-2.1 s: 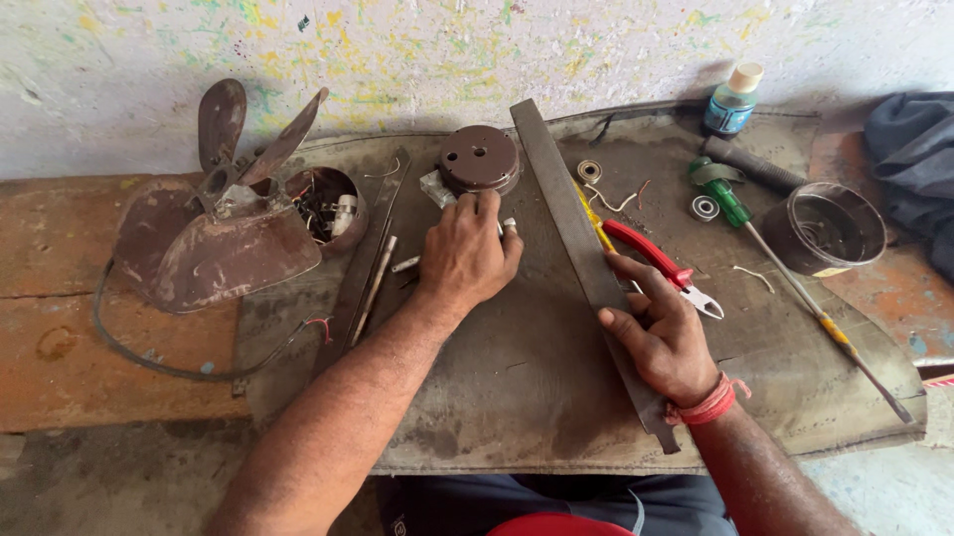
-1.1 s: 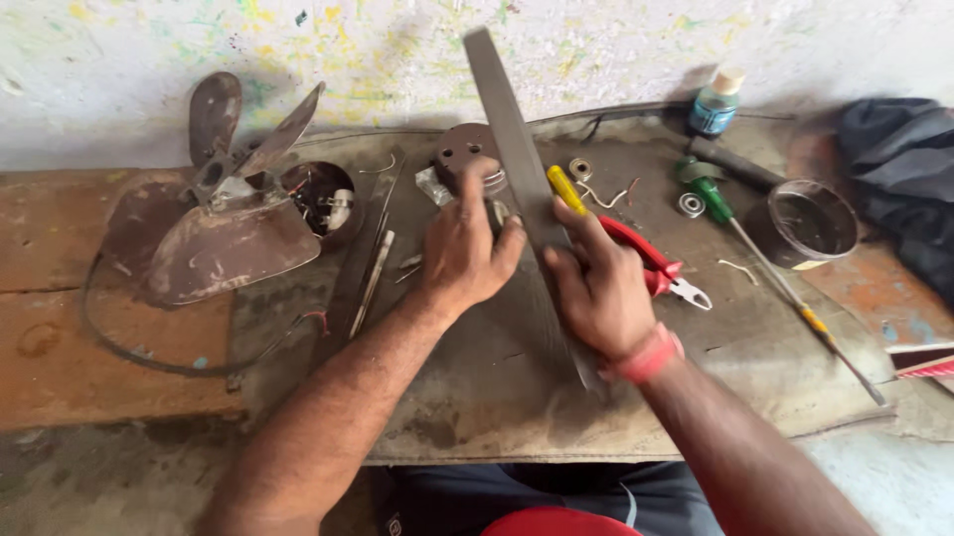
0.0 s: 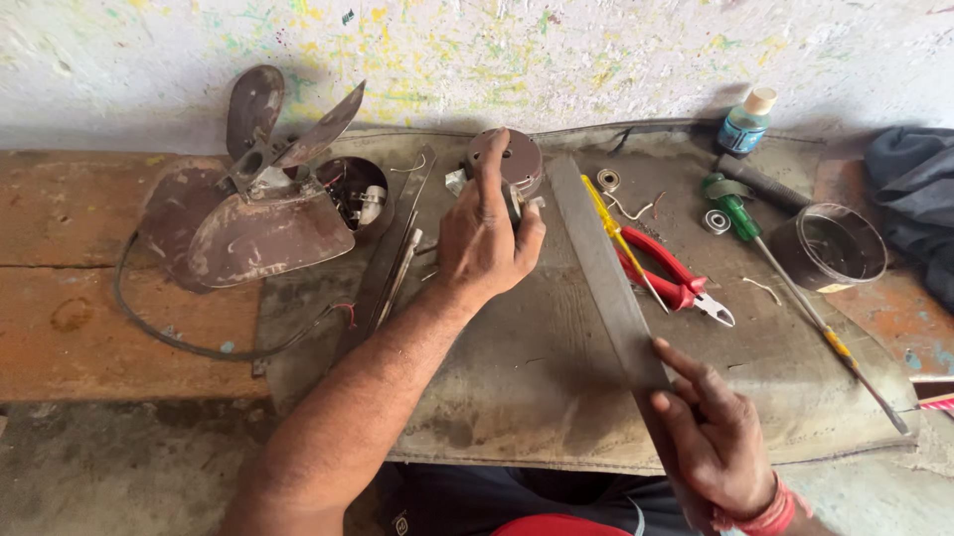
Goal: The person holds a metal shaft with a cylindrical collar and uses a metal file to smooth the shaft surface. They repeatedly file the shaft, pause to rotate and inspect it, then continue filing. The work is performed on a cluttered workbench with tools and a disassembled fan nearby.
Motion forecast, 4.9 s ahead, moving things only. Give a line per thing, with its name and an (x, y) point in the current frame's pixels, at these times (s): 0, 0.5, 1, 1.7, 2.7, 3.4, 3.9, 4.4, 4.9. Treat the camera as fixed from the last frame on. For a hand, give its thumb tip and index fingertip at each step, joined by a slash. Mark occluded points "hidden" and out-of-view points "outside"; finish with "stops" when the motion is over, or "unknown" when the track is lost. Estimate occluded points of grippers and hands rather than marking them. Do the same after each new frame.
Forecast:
long flat metal file: (625, 328) (602, 311) (611, 337) (634, 325) (611, 357) (620, 263) (615, 272) (611, 274) (635, 348)
metal shaft with cylindrical collar (rotor): (498, 220) (498, 228) (510, 230) (502, 230) (515, 234) (505, 248) (505, 238) (503, 235) (498, 232)
left hand: (529, 210)/(494, 134) (536, 215)/(501, 135) (547, 228)/(523, 148) (542, 219)/(513, 143) (546, 233)/(534, 157) (551, 241)/(536, 213) (556, 243)/(534, 215) (536, 227)/(526, 208) (535, 216)/(518, 176)
right hand: (663, 403)/(662, 347) (633, 381)/(635, 329) (625, 393)/(630, 342) (655, 388)/(661, 334) (625, 407)/(635, 356) (638, 304)/(643, 261) (631, 308)/(634, 264) (628, 319)/(632, 270) (665, 403)/(662, 353)

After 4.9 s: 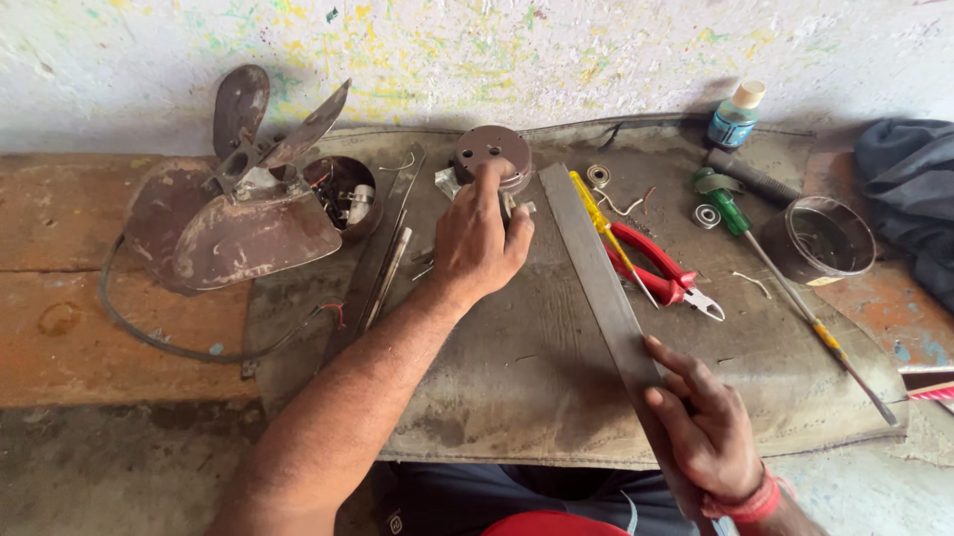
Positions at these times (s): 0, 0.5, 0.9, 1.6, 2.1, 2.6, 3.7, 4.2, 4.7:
long flat metal file: (625, 339) (563, 230) (601, 315) (624, 318) (599, 327) (605, 348) (600, 253) (595, 259) (618, 346)
metal shaft with cylindrical collar (rotor): (486, 226) (490, 226) (506, 220) (487, 214) (489, 224) (502, 227) (494, 233) (490, 232) (482, 218)
left hand: (523, 210)/(506, 169) (532, 215)/(513, 158) (541, 219)/(513, 143) (523, 207)/(499, 135) (525, 220)/(498, 140) (539, 225)/(521, 145) (546, 240)/(523, 212) (525, 218)/(516, 211) (517, 206)/(506, 184)
right hand: (654, 394)/(651, 345) (585, 278)/(589, 231) (623, 379)/(629, 329) (652, 383)/(656, 331) (629, 390)/(631, 338) (613, 394)/(619, 345) (617, 291)/(622, 246) (615, 304)/(618, 257) (645, 403)/(641, 351)

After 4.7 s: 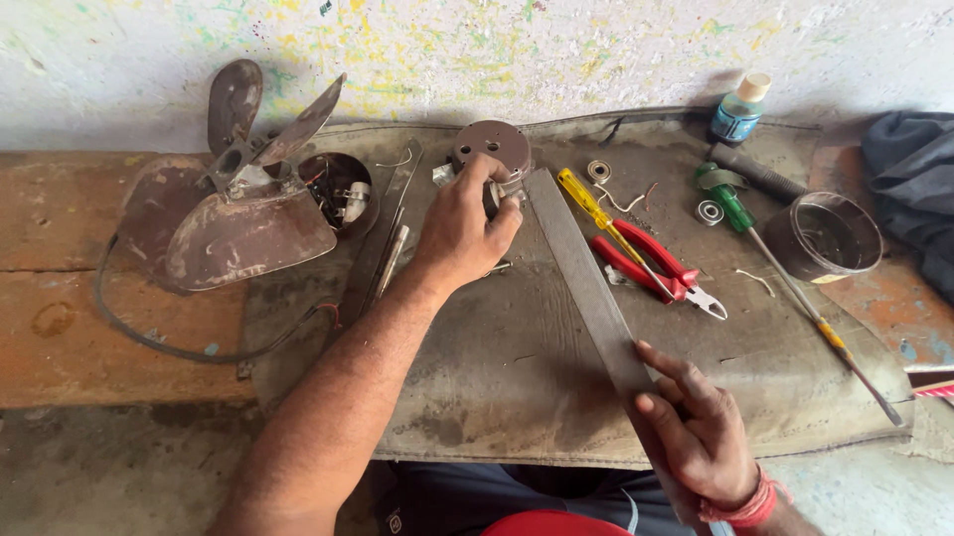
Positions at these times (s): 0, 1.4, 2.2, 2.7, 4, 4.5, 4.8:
long flat metal file: (616, 342) (576, 247) (621, 333) (544, 187) (600, 262) stops
metal shaft with cylindrical collar (rotor): (477, 213) (499, 229) (482, 216) (480, 218) (495, 238) stops
left hand: (513, 201)/(502, 178) (550, 227)/(567, 179) (521, 205)/(486, 124) (522, 213)/(485, 120) (546, 267)/(528, 215) (544, 244)/(533, 209) (541, 246)/(530, 214)
right hand: (643, 400)/(638, 347) (588, 267)/(595, 231) (655, 396)/(656, 345) (571, 249)/(576, 209) (621, 290)/(620, 250) stops

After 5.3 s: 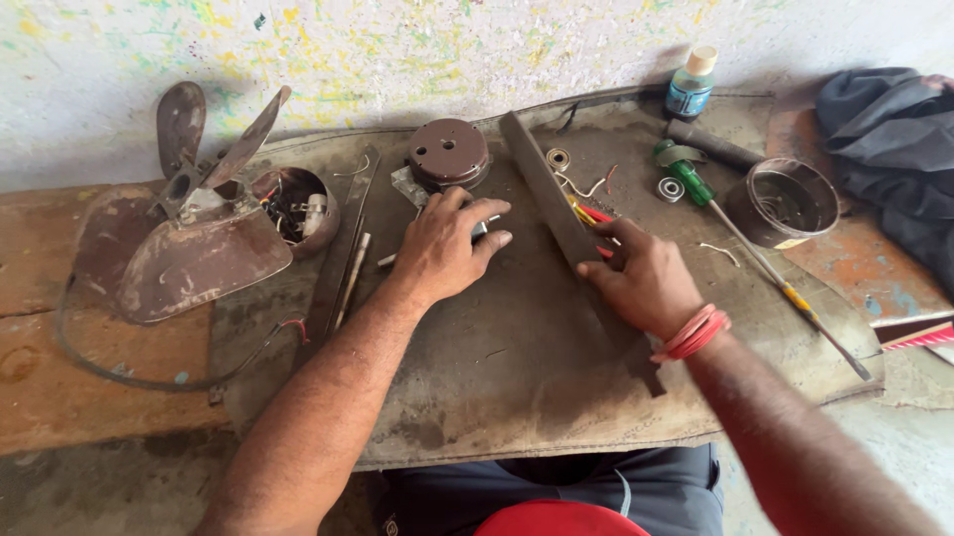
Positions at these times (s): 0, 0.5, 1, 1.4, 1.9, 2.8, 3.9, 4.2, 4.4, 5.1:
metal shaft with cylindrical collar (rotor): (459, 232) (463, 231) (463, 209) (466, 200) (470, 206) (475, 209) (472, 212) (471, 211) (471, 194) (465, 221)
silver ball bearing: (671, 189) (668, 191) (530, 162) (506, 174) (509, 180) (507, 186) (502, 185) (500, 184) (497, 166) (503, 196)
left hand: (506, 241)/(502, 208) (495, 251)/(476, 194) (497, 220)/(474, 159) (499, 218)/(473, 153) (506, 225)/(480, 159) (509, 230)/(483, 164) (504, 233)/(482, 167) (507, 229)/(481, 165) (501, 214)/(472, 144) (499, 238)/(485, 175)
right hand: (583, 267)/(598, 227) (684, 200)/(653, 183) (544, 174)/(527, 147) (521, 187)/(500, 161) (522, 199)/(503, 170) (515, 213)/(507, 182) (511, 216)/(497, 175) (508, 213)/(497, 172) (512, 203)/(495, 146) (504, 225)/(494, 193)

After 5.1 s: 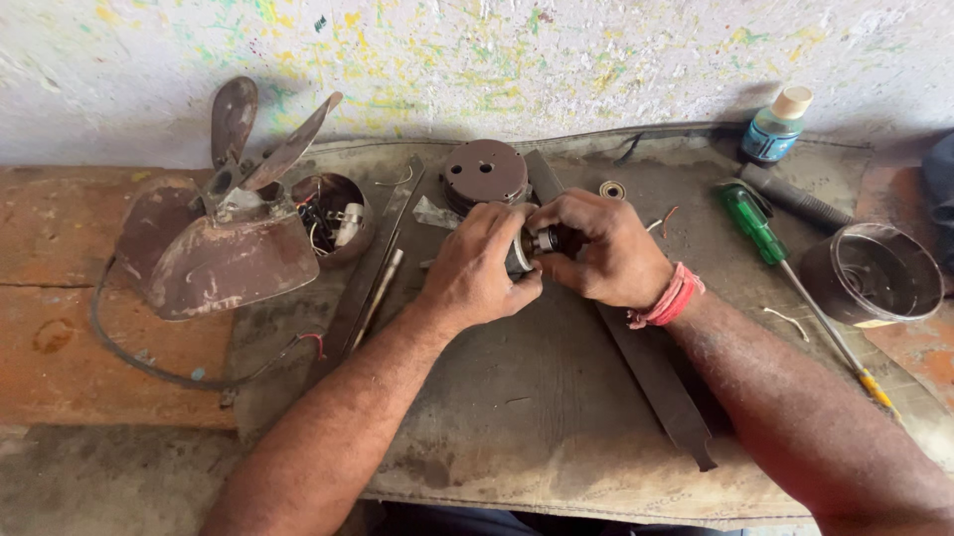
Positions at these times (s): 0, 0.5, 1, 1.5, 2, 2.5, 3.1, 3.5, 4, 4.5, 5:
long flat metal file: (616, 313) (616, 313) (616, 313) (617, 296) (622, 307) (630, 362) (543, 234) (572, 267) (650, 328) (570, 282) (573, 311)
metal shaft with cylindrical collar (rotor): (504, 252) (511, 264) (514, 265) (512, 262) (505, 254) (487, 236) (479, 245) (500, 257) (480, 248) (489, 255) (484, 247)
silver ball bearing: (546, 240) (561, 260) (615, 263) (670, 267) stops
left hand: (538, 273)/(531, 205) (538, 293)/(532, 224) (539, 290)/(540, 239) (552, 277)/(538, 233) (544, 252)/(529, 220) (524, 219)/(509, 193) (522, 234)/(490, 158) (551, 260)/(537, 179) (525, 231)/(477, 151) (533, 242)/(492, 154) (528, 238)/(501, 159)
right hand: (544, 263)/(538, 229) (552, 280)/(552, 257) (675, 200)/(667, 193) (622, 339)/(654, 300) (632, 355)/(643, 280) (651, 420)/(654, 358) (560, 287)/(564, 232) (587, 301)/(591, 255) (669, 398)/(675, 345) (581, 323)/(579, 278) (585, 359)/(588, 317)

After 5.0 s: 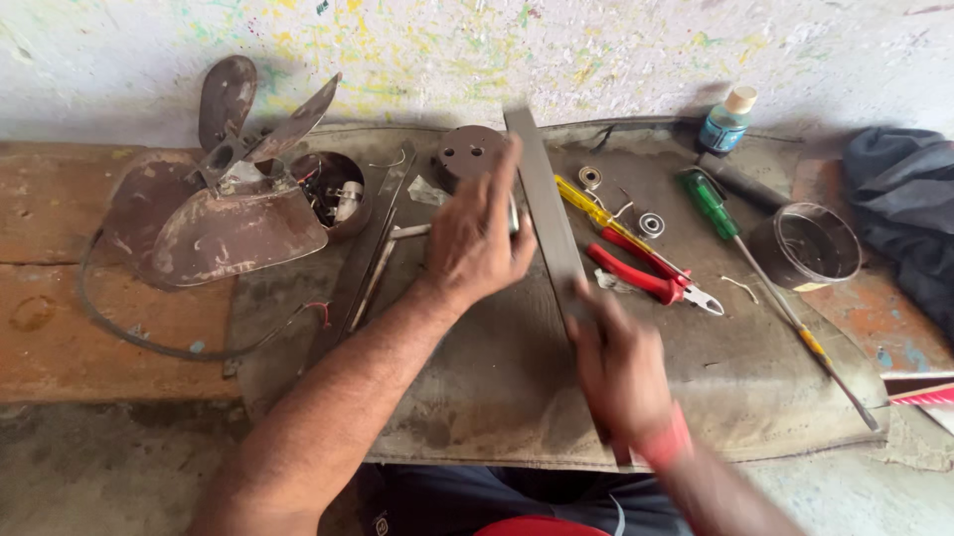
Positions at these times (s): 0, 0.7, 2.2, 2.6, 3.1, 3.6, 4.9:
long flat metal file: (566, 280) (621, 330) (613, 260) (602, 265) (601, 300) (537, 189) (600, 258)
left hand: (525, 216)/(506, 139) (520, 212)/(489, 133) (536, 226)/(516, 200) (533, 233)/(506, 197) (521, 213)/(502, 190) (519, 214)/(497, 162) (532, 238)/(526, 179)
right hand: (579, 322)/(581, 285) (644, 384)/(643, 343) (632, 305)/(632, 267) (619, 309)/(617, 268) (628, 346)/(625, 312) (556, 235)/(552, 203) (611, 276)/(607, 247)

